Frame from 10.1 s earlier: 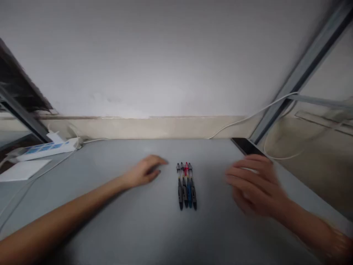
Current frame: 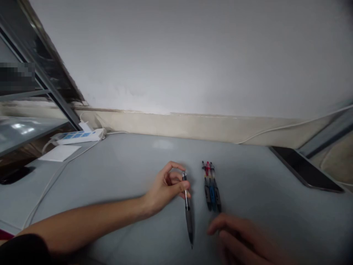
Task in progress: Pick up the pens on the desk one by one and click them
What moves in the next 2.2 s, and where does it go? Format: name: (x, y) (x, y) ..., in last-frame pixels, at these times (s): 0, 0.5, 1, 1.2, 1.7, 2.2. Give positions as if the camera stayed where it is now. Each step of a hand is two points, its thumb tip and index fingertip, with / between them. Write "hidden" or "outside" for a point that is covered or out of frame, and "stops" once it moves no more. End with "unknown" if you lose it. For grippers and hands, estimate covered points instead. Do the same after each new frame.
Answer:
black click pen: (188, 208) (187, 205) (187, 207) (187, 209) (192, 185) (194, 185)
black click pen: (206, 185) (206, 185) (206, 185) (206, 185) (207, 186) (224, 198)
left hand: (192, 182)/(184, 171) (192, 180)/(183, 168) (191, 178)/(182, 170) (193, 179)/(182, 171) (199, 170)/(193, 159) (189, 188)/(188, 179)

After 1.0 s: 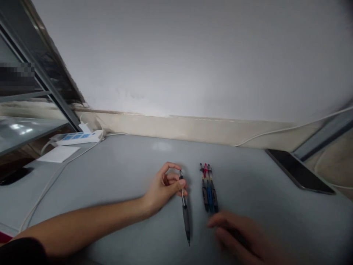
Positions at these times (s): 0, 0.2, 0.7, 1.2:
black click pen: (185, 208) (185, 210) (190, 187) (192, 186)
black click pen: (204, 187) (204, 187) (204, 188) (220, 199)
left hand: (189, 180)/(180, 172) (190, 180)/(180, 173) (197, 172)/(191, 161) (187, 190)/(186, 180)

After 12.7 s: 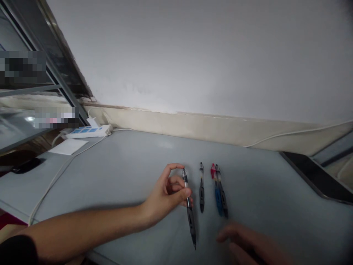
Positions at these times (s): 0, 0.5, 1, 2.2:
black click pen: (189, 208) (189, 207) (195, 184) (199, 185)
left hand: (195, 190)/(183, 171) (196, 187)/(185, 170) (204, 173)/(195, 155) (212, 221)/(215, 205)

